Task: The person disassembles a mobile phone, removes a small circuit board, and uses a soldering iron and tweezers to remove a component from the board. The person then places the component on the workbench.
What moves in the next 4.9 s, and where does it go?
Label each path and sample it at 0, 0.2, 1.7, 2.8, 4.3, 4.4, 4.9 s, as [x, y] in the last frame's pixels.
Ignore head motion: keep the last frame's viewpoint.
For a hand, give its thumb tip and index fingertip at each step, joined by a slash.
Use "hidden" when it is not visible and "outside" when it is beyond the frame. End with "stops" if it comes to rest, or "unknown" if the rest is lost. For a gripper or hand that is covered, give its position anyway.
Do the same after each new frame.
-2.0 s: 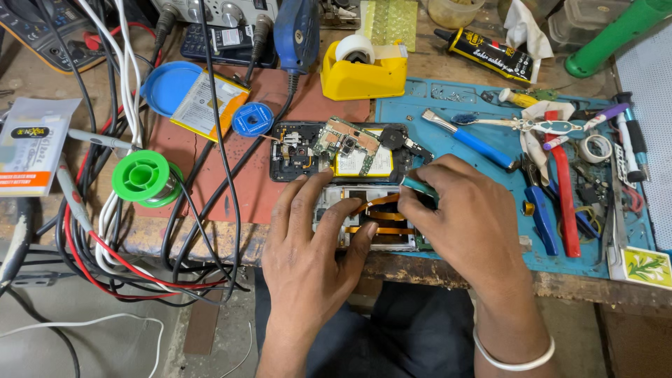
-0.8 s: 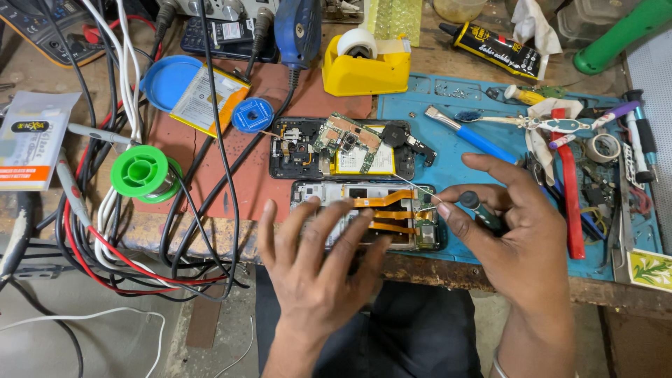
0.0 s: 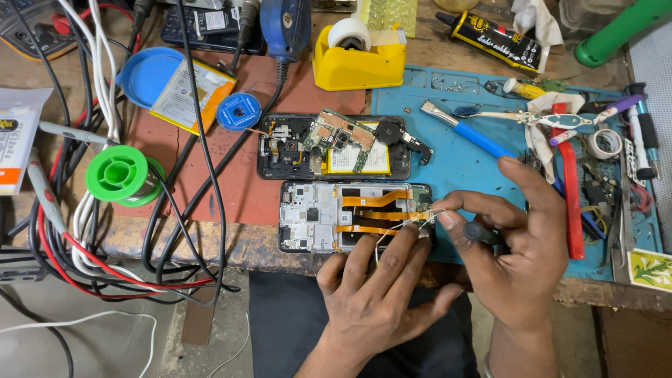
green precision screwdriver: [483, 234] [497, 234] [436, 128] [450, 223] [440, 316] [441, 315] [495, 314]
thin white antenna cable: [404, 224] [413, 225] [370, 118] [371, 125] stops
small green circuit board: [421, 206] [421, 206] [421, 206] [421, 206] [421, 206] [421, 206] [443, 233]
narrow straight orange flex cable: [370, 229] [370, 229] [370, 229] [370, 229] [370, 229] [370, 229] [421, 243]
left hand: [454, 281]/[421, 239] [455, 282]/[422, 238] [426, 264]/[406, 255] [439, 272]/[406, 224] [410, 246]/[398, 225] [411, 248]/[398, 227] [408, 251]/[410, 224]
right hand: [449, 218]/[508, 165] [457, 214]/[516, 174] [406, 133]/[412, 118] [420, 228]/[428, 238] [421, 283]/[427, 279] [422, 283]/[426, 279] [534, 354]/[509, 294]

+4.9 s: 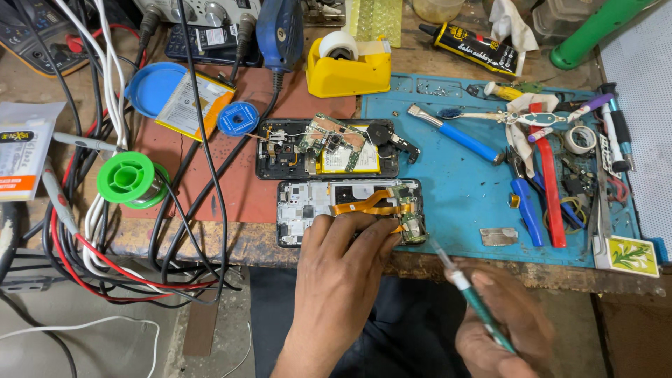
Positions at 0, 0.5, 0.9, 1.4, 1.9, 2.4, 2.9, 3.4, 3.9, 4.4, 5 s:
green precision screwdriver: [470, 296] [486, 230] [498, 233] [497, 235] [513, 251] [518, 255] [495, 252] [489, 253] [521, 244] [531, 246] [530, 254]
small green circuit board: [411, 215] [445, 219] [442, 200] [444, 210] [447, 256] [451, 259] [446, 224] [439, 225] [417, 218] [408, 212] [409, 214]
wide bent orange flex cable: [363, 205] [431, 274] [382, 211] [385, 230] [390, 266] [392, 273] [389, 228] [385, 237] [372, 227] stops
left hand: [390, 243]/[391, 218] [406, 248]/[408, 226] [410, 235]/[410, 212] [405, 245]/[411, 223] [399, 259]/[415, 237] [395, 266]/[420, 238] [413, 248]/[414, 227] [423, 248]/[412, 216] [417, 240]/[407, 227] stops
right hand: [503, 328]/[483, 278] [447, 233]/[472, 216] [452, 237]/[486, 221] [454, 241]/[489, 226] [460, 254]/[501, 242] [465, 257]/[504, 244] [451, 253]/[480, 237] [448, 251]/[477, 237] [460, 248]/[515, 229] [455, 262]/[531, 236] [448, 265]/[509, 246]

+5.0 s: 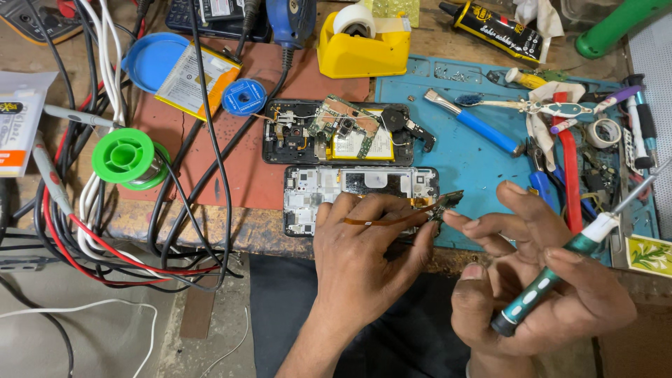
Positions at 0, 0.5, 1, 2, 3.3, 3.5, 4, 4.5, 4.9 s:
green precision screwdriver: [569, 255] [570, 253] [568, 254] [504, 241] [539, 230] [532, 233] [523, 234] [532, 229] [528, 230]
small green circuit board: [443, 207] [443, 208] [439, 205] [446, 212] [486, 207] [479, 208] [469, 217] stops
narrow straight orange flex cable: hidden hidden hidden hidden [430, 179] [421, 186] [404, 192] [386, 199] [289, 139]
wide bent orange flex cable: [386, 222] [387, 224] [385, 224] [397, 225] [475, 170] [455, 171] [440, 209] [428, 191] [419, 188]
left hand: [430, 230]/[424, 215] [431, 231]/[424, 216] [428, 231]/[423, 216] [429, 235]/[423, 214] [400, 229]/[387, 207] [436, 237]/[424, 212] [441, 243]/[432, 225] [362, 197]/[353, 189] [321, 159]/[294, 154]
right hand: [471, 261]/[546, 246] [481, 257]/[567, 238] [472, 261]/[546, 245] [455, 239]/[495, 224] [480, 229]/[528, 224] [473, 234]/[522, 224] [466, 241]/[515, 224] [472, 233]/[523, 223] [470, 232]/[519, 222]

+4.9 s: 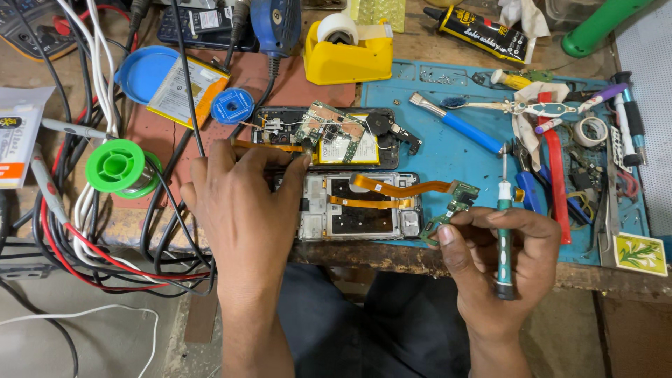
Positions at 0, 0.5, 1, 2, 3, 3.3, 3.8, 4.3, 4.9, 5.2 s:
green precision screwdriver: [504, 230] [488, 238] [506, 236] [507, 231] [504, 229] [515, 220] [510, 222] [482, 198] [448, 168] [448, 168]
small green circuit board: [449, 213] [432, 217] [442, 229] [432, 241] [431, 238] [437, 226] [431, 232] [400, 237] [403, 262] [396, 270]
narrow straight orange flex cable: [268, 146] [255, 153] stops
wide bent orange flex cable: [399, 190] [393, 225] [397, 255] [302, 199] [292, 145] stops
left hand: [302, 164]/[276, 160] [410, 230]/[395, 195] [424, 243]/[419, 221] [329, 172]/[314, 163] [411, 282]/[384, 202] [435, 268]/[400, 225] [413, 253]/[392, 224] [395, 258]/[369, 242] [399, 276]/[368, 259] [393, 284]/[362, 264]
right hand: [449, 233]/[496, 222] [437, 249]/[478, 224] [450, 240]/[498, 230] [453, 234]/[499, 224] [451, 235]/[497, 215] [463, 223]/[507, 211] [486, 237]/[508, 216] [471, 218]/[483, 206] [397, 245]/[437, 162] [394, 244]/[424, 152]

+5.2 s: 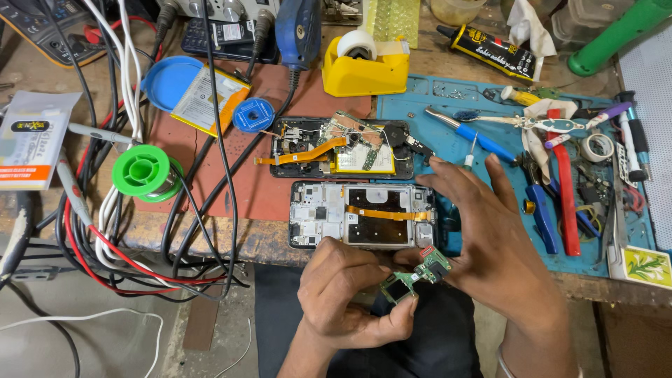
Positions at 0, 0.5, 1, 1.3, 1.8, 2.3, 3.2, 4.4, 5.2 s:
small green circuit board: [416, 277] [400, 260] [376, 230] [381, 234] [391, 223] stops
silver phone inner frame: [363, 215] [355, 162] [349, 142] stops
left hand: [412, 291]/[383, 271] [399, 276]/[366, 264] [382, 252]/[354, 244] [392, 255]/[358, 247] [394, 263]/[366, 237] [388, 261]/[375, 230] stops
right hand: [413, 253]/[442, 163] [390, 215]/[453, 115] [384, 184]/[428, 103] [431, 230]/[457, 198] [458, 224]/[472, 218] [450, 226]/[463, 220] stops

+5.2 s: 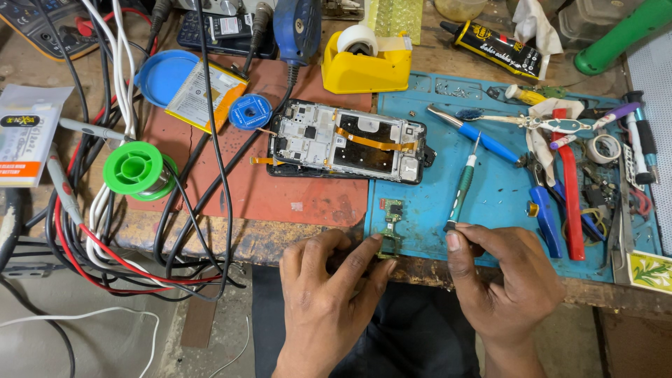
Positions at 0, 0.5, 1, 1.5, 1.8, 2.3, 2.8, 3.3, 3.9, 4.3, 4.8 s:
blue-handled metal tool: [476, 134] [476, 134] [476, 134] [580, 121] [561, 163] [526, 242] [477, 315] [462, 315] [451, 308] [446, 306] [452, 309]
left hand: [389, 267]/[374, 235] [390, 267]/[372, 229] [387, 268]/[374, 234] [388, 267]/[372, 234] [389, 268]/[373, 233] [389, 268]/[373, 232] [391, 298]/[385, 268] [380, 311]/[376, 275] [376, 289]/[364, 276] [373, 286]/[357, 264] [376, 286]/[361, 275]
right hand: [450, 231]/[466, 228] [464, 227]/[474, 222] [505, 164]/[513, 140] [628, 158]/[646, 144] [609, 252]/[621, 240] [454, 234]/[455, 217] [433, 314]/[440, 320] [426, 320]/[441, 300] [424, 317]/[428, 302] [418, 312]/[423, 298] [418, 315]/[426, 298]

